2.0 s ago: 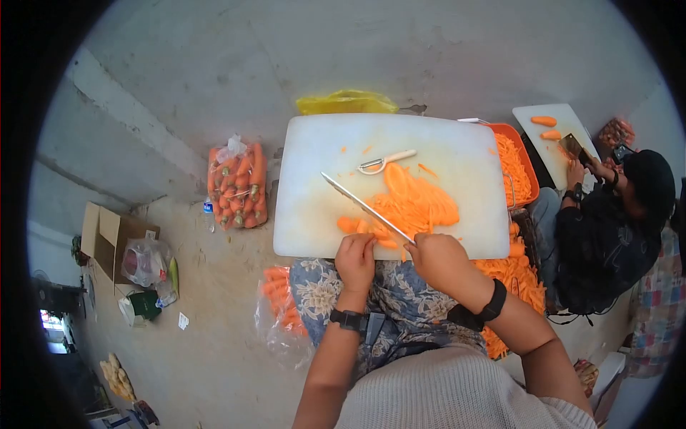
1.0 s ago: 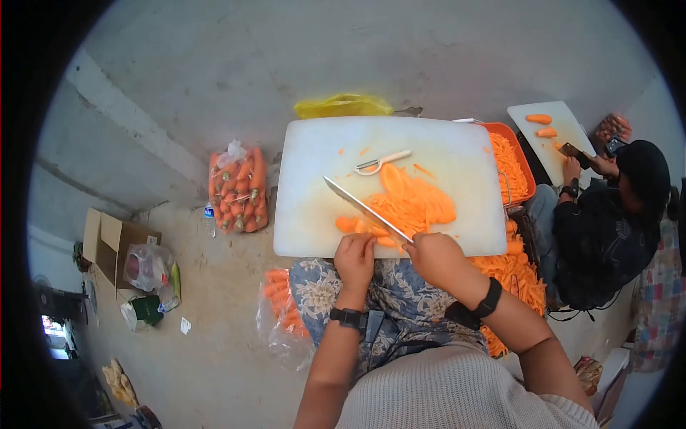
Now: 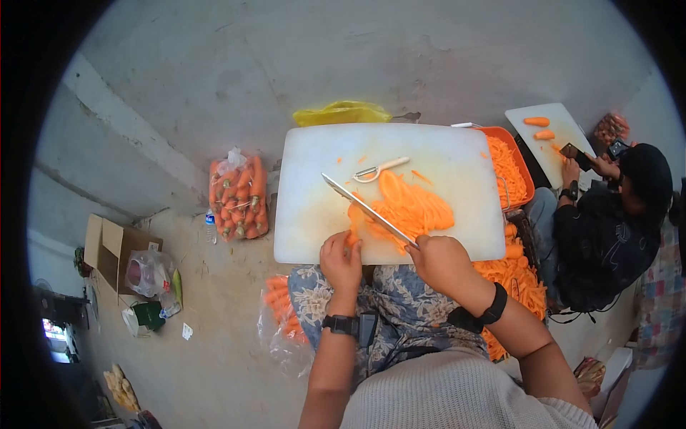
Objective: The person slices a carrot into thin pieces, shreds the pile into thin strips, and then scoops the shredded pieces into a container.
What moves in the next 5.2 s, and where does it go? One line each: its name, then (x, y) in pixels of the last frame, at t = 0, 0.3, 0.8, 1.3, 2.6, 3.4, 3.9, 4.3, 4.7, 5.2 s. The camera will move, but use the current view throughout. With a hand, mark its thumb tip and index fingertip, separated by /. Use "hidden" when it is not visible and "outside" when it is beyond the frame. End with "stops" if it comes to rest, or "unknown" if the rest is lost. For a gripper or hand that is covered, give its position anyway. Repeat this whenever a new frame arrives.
steel cleaver: (374, 213) (376, 230) (368, 229) (371, 230) (366, 231) (373, 227) (478, 257) (464, 242) (456, 232) (453, 236)
pile of cut carrot strips: (381, 222) (385, 225) (385, 225) (387, 226) (386, 225) (391, 223) (393, 226) (399, 228) (409, 228) (416, 230)
left hand: (358, 243)/(347, 233) (361, 247)/(349, 237) (363, 250)/(358, 239) (366, 249)/(366, 242) (367, 249)/(366, 245) (368, 248)/(368, 243) (355, 223)/(338, 211) (376, 210)/(366, 196) (396, 216)/(388, 207) (404, 216)/(396, 207)
right hand: (410, 251)/(422, 256) (412, 262)/(419, 264) (401, 258)/(410, 261) (404, 259)/(415, 262) (397, 256)/(409, 261) (406, 261)/(419, 262) (504, 287)/(513, 290) (489, 271)/(497, 273) (479, 261)/(487, 265) (475, 268)/(484, 271)

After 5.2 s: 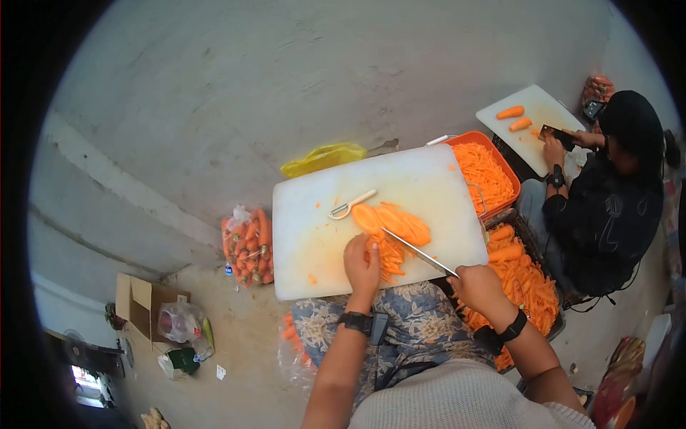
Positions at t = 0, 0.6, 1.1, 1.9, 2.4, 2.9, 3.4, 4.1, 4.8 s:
steel cleaver: (423, 254) (428, 254) (423, 266) (460, 252) (501, 174) (477, 190) (449, 215) (455, 214) (457, 213)
pile of cut carrot strips: (387, 255) (379, 258) (399, 249) (459, 222) (497, 154) hidden hidden hidden hidden
stack of carrot slices: (405, 224) (405, 224) (405, 224) (405, 224) (405, 224) (405, 224) (399, 225) (422, 229) (425, 238)
left hand: (375, 245)/(368, 238) (345, 253)/(333, 249) (399, 238)/(379, 235) (444, 207)/(438, 189) (342, 243)/(334, 238) (344, 266)/(332, 257) (387, 244)/(387, 222) (420, 246)/(428, 220) (442, 251)/(436, 229)
right hand: (450, 281)/(461, 282) (446, 279)/(452, 273) (429, 294)/(434, 300) (463, 266)/(466, 277) (501, 189)/(500, 199) (484, 220)/(484, 227) (466, 246)/(474, 248) stops

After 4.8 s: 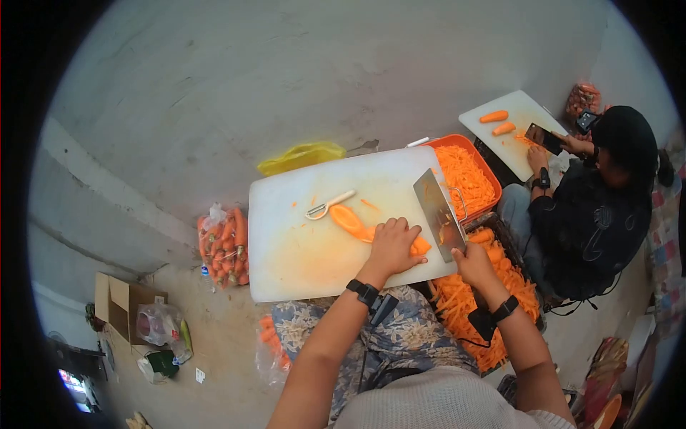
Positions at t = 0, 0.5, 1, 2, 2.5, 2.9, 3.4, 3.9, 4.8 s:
steel cleaver: (439, 218) (446, 219) (407, 230) (368, 249) (363, 252) (350, 239) (351, 242) (365, 265) (359, 266)
stack of carrot slices: (407, 243) (377, 249) (350, 266) stops
left hand: (424, 256)/(419, 234) (406, 249)/(397, 242) (356, 279)/(336, 239) (351, 283)/(341, 264) (348, 279)/(346, 264) (350, 278)/(346, 263) unknown
right hand: (453, 250)/(457, 252) (454, 248)/(455, 253) (432, 262)/(440, 263) (404, 269)/(417, 267) (396, 272)/(409, 270) (382, 261)/(399, 261) (388, 263)/(398, 261) (410, 280)/(410, 273) (413, 280)/(411, 275)

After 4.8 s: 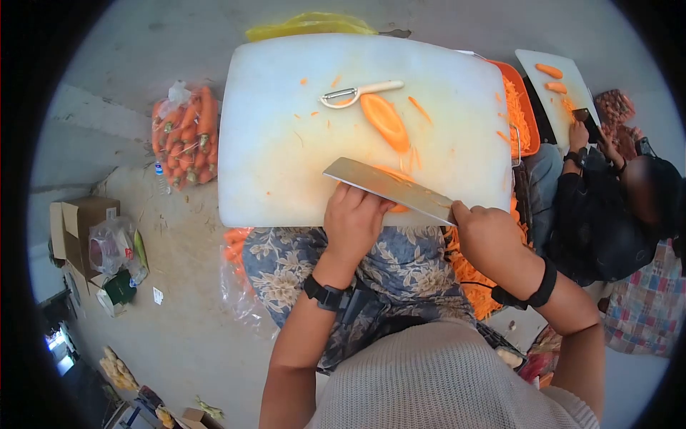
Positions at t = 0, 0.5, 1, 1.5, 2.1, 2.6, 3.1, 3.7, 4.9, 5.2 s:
steel cleaver: (392, 191) (394, 192) (371, 183) (355, 174) (352, 175) (369, 179) (394, 199) (402, 196) (390, 202) (355, 185)
stack of carrot slices: (387, 191) (392, 196) (390, 196) (392, 203) (391, 202) (392, 201) (394, 177) (395, 181) (392, 174) (385, 168)
left hand: (389, 204)/(386, 190) (390, 204)/(386, 191) (389, 205)/(385, 192) (389, 207)/(383, 195) (387, 203)/(381, 192) (390, 206)/(383, 192) (383, 202)/(377, 183) (385, 204)/(382, 194) (377, 203)/(376, 187) (375, 205)/(376, 191)
right hand: (466, 230)/(465, 223) (466, 229)/(462, 222) (444, 219)/(440, 211) (427, 208)/(424, 201) (425, 206)/(424, 200) (440, 220)/(438, 214) (465, 239)/(465, 234) (469, 237)/(468, 234) (458, 246)/(458, 243) (424, 222)/(423, 214)

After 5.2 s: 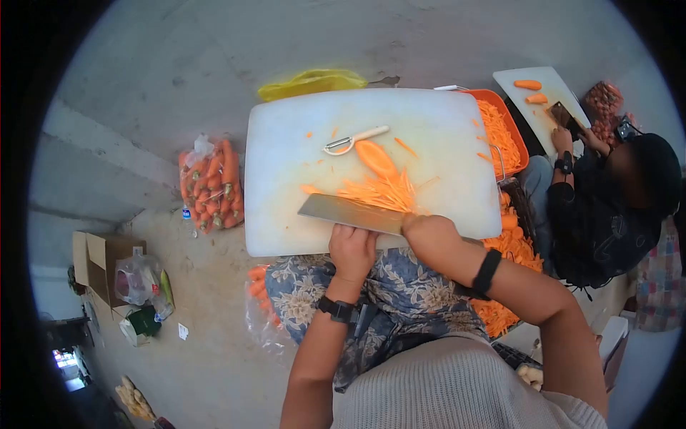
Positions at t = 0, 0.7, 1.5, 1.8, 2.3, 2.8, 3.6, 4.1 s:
steel cleaver: (356, 216) (369, 220) (349, 212) (375, 222) (354, 213) (366, 214) (352, 209) (370, 213)
right hand: (418, 240)/(416, 234) (427, 242)/(427, 236) (412, 237)/(412, 235) (436, 251)/(435, 248) (415, 240)/(413, 237) (427, 243)/(426, 241) (413, 238)/(411, 233) (429, 247)/(427, 240)

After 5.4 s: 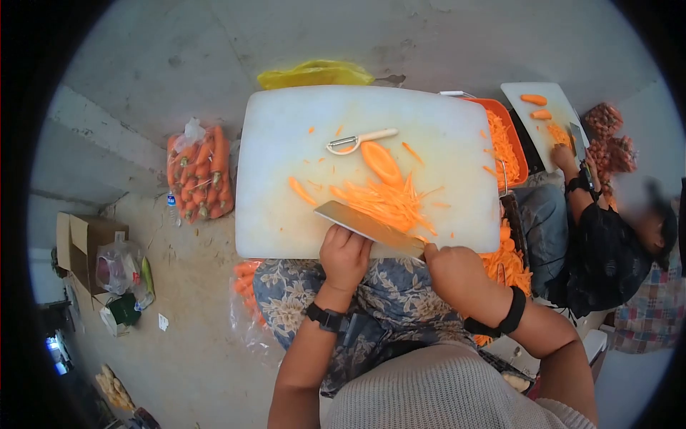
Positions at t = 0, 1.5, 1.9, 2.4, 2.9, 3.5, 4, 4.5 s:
steel cleaver: (374, 230) (362, 225) (366, 221) (354, 212) (356, 220) (366, 224) (370, 186) (364, 213)
left hand: (372, 236)/(366, 228) (369, 234)/(363, 226) (369, 234)/(365, 224) (367, 236)/(367, 227) (363, 236)/(366, 230) (362, 235)/(364, 231) (358, 233)/(361, 226) (353, 231)/(348, 225)
right hand: (437, 268)/(436, 261) (414, 254)/(424, 253) (430, 256)/(429, 248) (399, 238)/(406, 236) (413, 249)/(418, 246) (414, 255)/(427, 253) (402, 230)/(413, 229) (412, 251)/(421, 249)

